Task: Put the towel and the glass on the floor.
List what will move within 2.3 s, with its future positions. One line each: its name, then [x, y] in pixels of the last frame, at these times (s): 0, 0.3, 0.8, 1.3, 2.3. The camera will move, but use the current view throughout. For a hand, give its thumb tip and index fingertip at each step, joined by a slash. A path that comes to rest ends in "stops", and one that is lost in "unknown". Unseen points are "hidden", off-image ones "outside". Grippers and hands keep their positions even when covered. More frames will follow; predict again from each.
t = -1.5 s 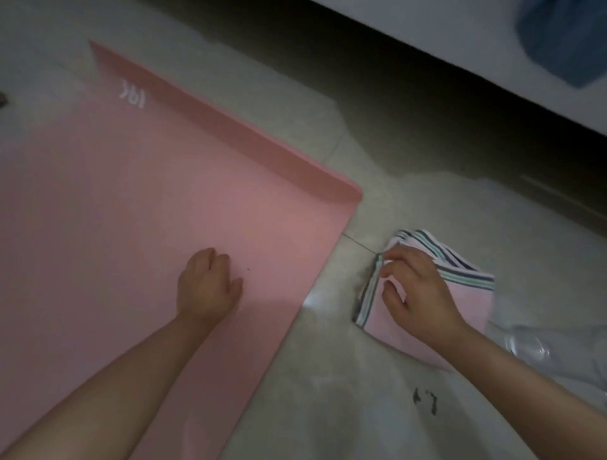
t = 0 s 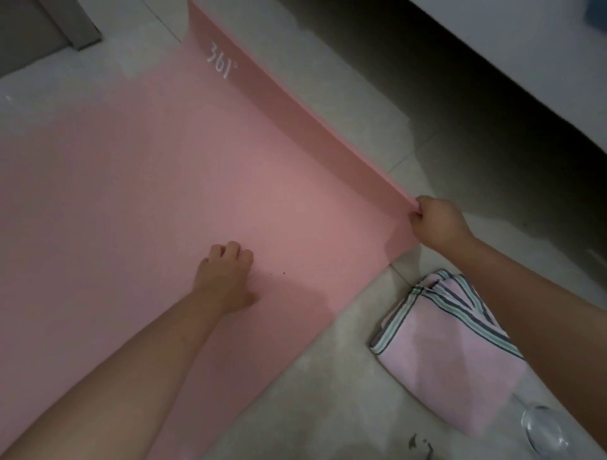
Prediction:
pink yoga mat: [185, 228] [186, 233] [190, 239] [192, 249] [190, 240]
left hand: [259, 294]/[248, 256] [261, 302]/[250, 262] [262, 307]/[253, 267] [269, 239]/[243, 208] [272, 253]/[247, 209]
right hand: [415, 211]/[420, 214] [418, 217]/[423, 220] [423, 226]/[429, 230] [369, 241]/[354, 227] [364, 197]/[375, 176]

